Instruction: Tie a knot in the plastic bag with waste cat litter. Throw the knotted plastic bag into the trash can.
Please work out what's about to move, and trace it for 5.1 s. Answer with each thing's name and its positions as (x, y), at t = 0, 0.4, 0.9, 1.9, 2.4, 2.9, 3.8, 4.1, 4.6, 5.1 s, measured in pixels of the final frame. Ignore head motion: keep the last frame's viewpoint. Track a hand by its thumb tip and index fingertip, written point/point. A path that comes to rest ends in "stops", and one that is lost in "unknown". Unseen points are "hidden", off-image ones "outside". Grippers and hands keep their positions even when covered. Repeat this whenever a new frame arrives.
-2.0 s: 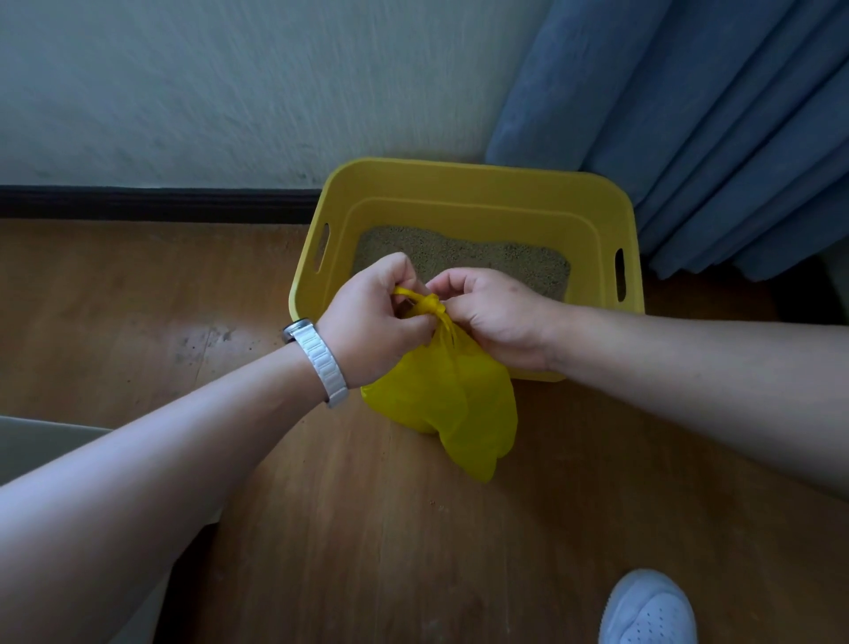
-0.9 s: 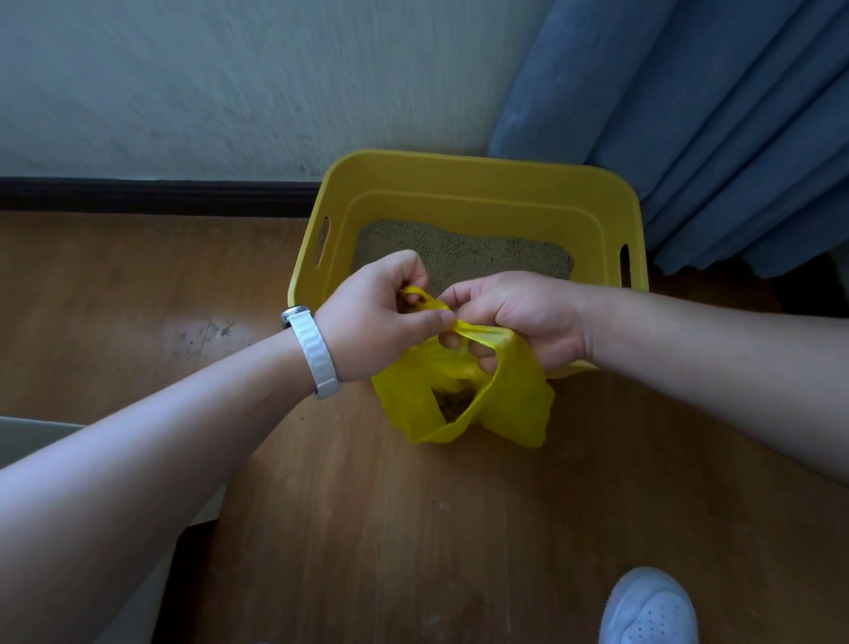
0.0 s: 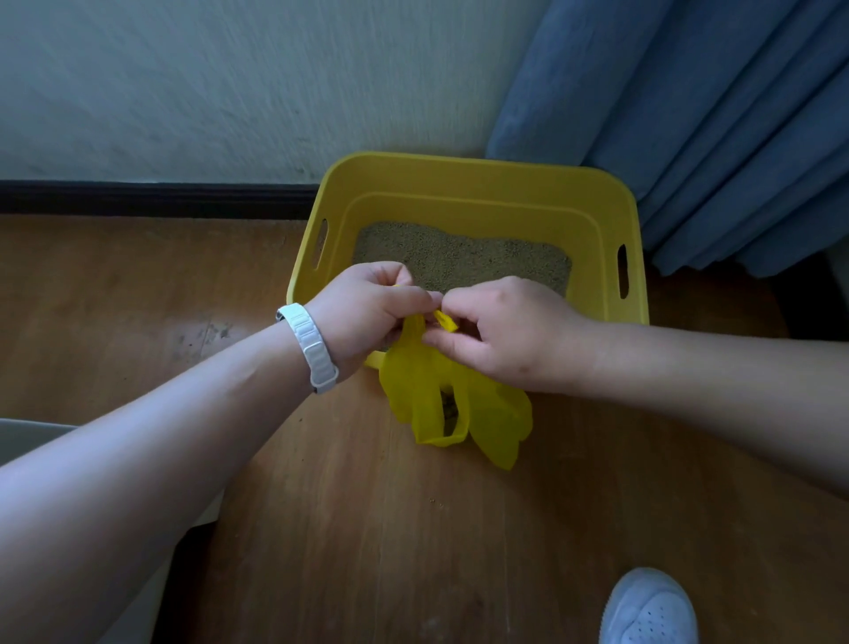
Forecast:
small yellow plastic bag: (451, 392) (448, 383) (447, 388) (441, 368) (453, 330) hidden hidden hidden hidden hidden
left hand: (445, 300)/(401, 298) (400, 328)/(360, 350) (332, 358)/(298, 386) (448, 272)/(447, 286) (482, 171)/(467, 199) unknown
right hand: (422, 331)/(458, 330) (481, 310)/(504, 347) (553, 324)/(585, 354) (449, 284)/(449, 275) (464, 377)/(463, 301) unknown

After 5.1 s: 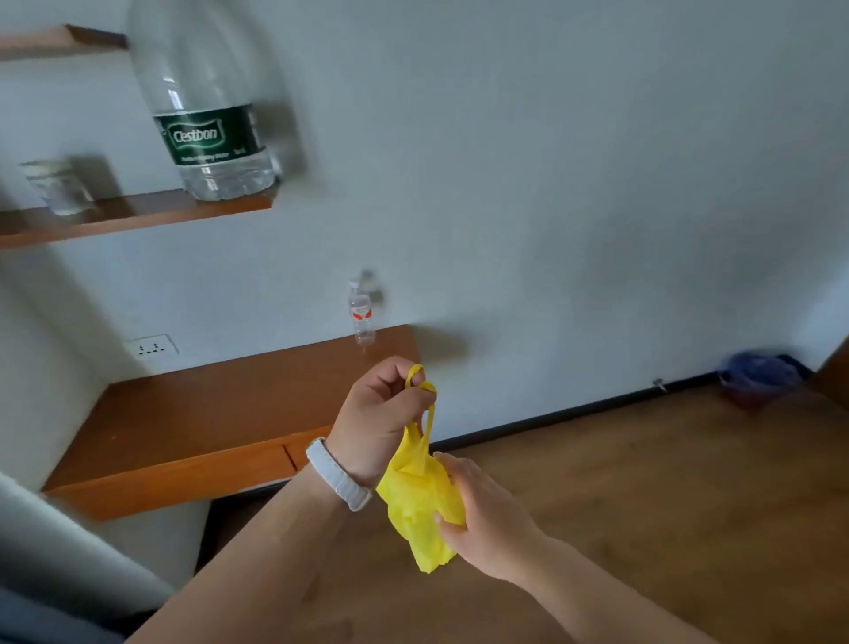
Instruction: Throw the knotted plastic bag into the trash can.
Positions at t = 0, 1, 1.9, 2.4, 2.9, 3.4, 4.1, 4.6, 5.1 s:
small yellow plastic bag: (421, 498) (721, 402) outside outside outside outside (824, 322) (781, 366) (765, 371)
left hand: (431, 401)/(423, 392) (821, 288)/(816, 283) outside outside outside outside outside (804, 324)/(804, 319) (787, 337)/(784, 336)
right hand: (431, 510)/(432, 449) (765, 380)/(771, 349) outside outside outside outside outside (822, 330)/(817, 332) (821, 337)/(817, 343)

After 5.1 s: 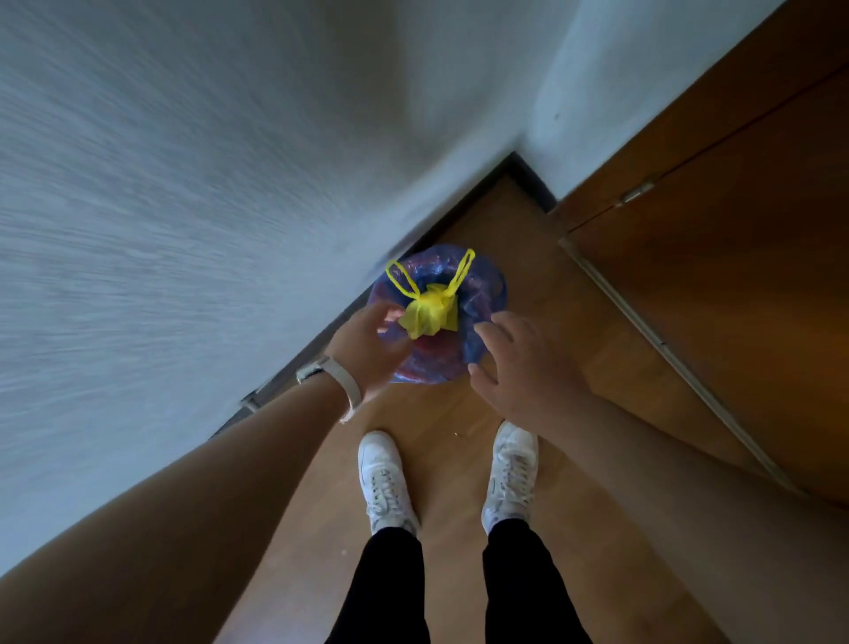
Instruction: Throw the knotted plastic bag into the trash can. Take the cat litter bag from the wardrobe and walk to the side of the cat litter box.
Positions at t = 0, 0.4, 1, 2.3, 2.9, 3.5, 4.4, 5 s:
left hand: (405, 343)/(406, 321) (379, 404)/(353, 302) unknown
right hand: (473, 369)/(483, 338) (550, 392)/(558, 323) unknown

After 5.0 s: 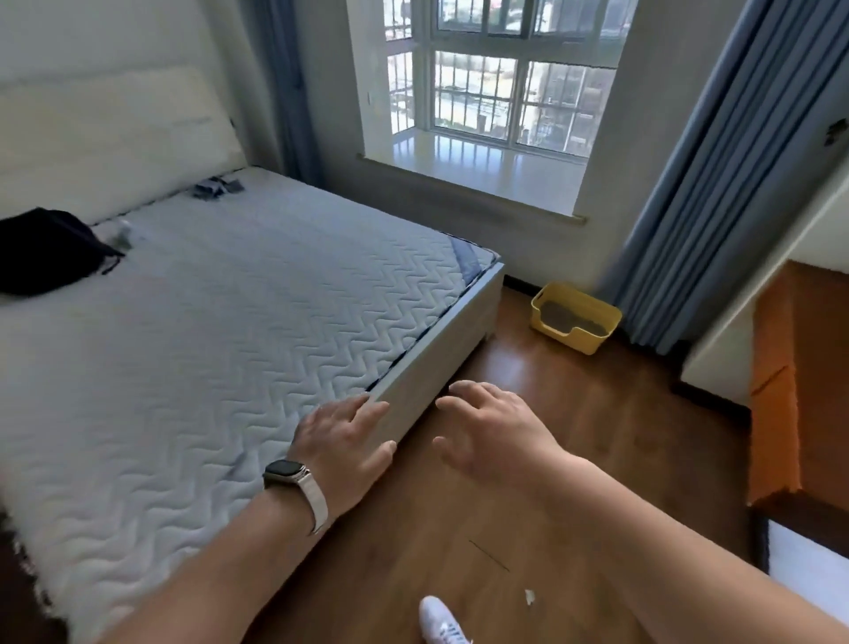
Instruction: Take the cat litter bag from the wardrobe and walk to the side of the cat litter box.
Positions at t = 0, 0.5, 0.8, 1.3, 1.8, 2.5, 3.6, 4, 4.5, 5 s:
left hand: (391, 443)/(388, 399) (225, 398)/(212, 386) (34, 477)/(15, 469) outside outside outside unknown
right hand: (433, 441)/(438, 414) (258, 378)/(249, 351) (85, 437)/(67, 410) outside outside outside unknown

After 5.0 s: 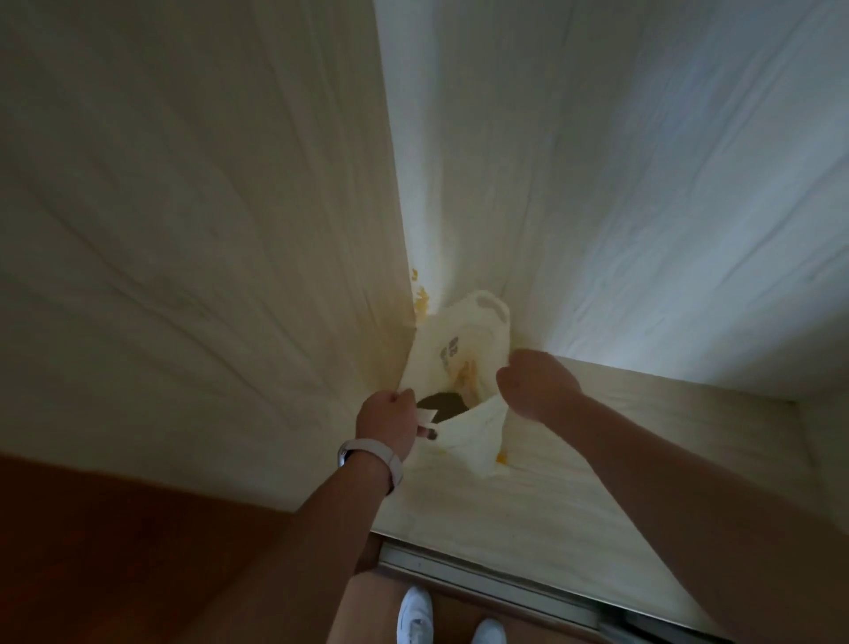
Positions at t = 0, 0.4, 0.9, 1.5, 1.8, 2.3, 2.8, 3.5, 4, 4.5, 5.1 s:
cream-white cat litter bag: (459, 388) (479, 457) (468, 470) (478, 480) (464, 516) outside outside outside outside outside outside
left hand: (407, 395)/(416, 411) (413, 411)/(421, 433) (400, 449)/(396, 465) (430, 445)/(429, 458) (417, 473)/(408, 495) outside outside outside outside outside outside
right hand: (508, 368)/(508, 378) (518, 476)/(531, 490) (562, 427)/(565, 433) (517, 454)/(531, 483) (490, 488)/(510, 526) outside outside outside outside outside outside

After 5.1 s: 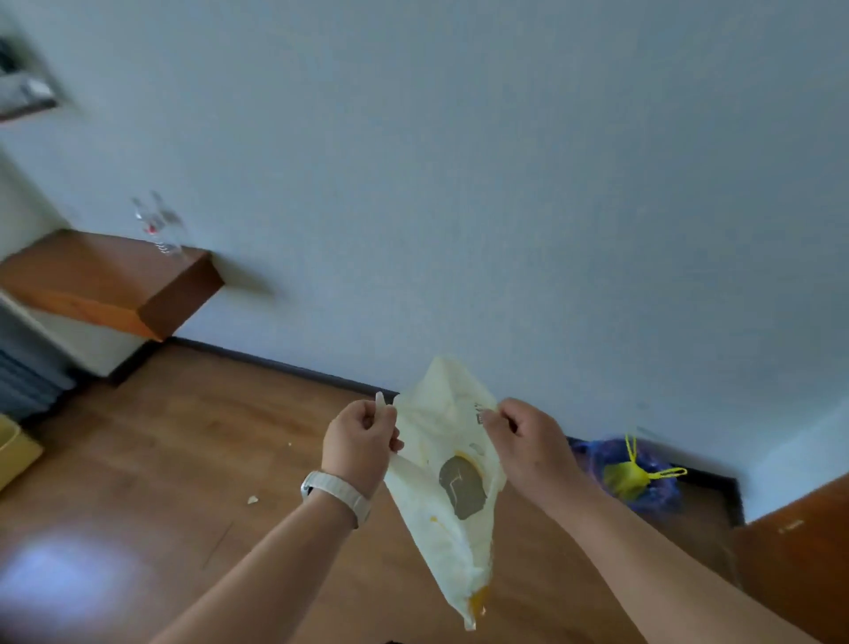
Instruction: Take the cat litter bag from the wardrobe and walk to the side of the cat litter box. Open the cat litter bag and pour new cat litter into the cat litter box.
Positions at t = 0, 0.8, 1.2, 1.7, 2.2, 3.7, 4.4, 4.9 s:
cream-white cat litter bag: (448, 485) (219, 363) (151, 323) (94, 285) (17, 305) outside outside outside
left hand: (386, 403)/(394, 420) (179, 331)/(189, 340) (112, 313)/(119, 321) (32, 288)/(40, 291) outside outside outside outside
right hand: (486, 410)/(511, 440) (250, 318)/(261, 327) (177, 293)/(186, 297) (100, 251)/(112, 258) (17, 276)/(36, 282) outside outside outside

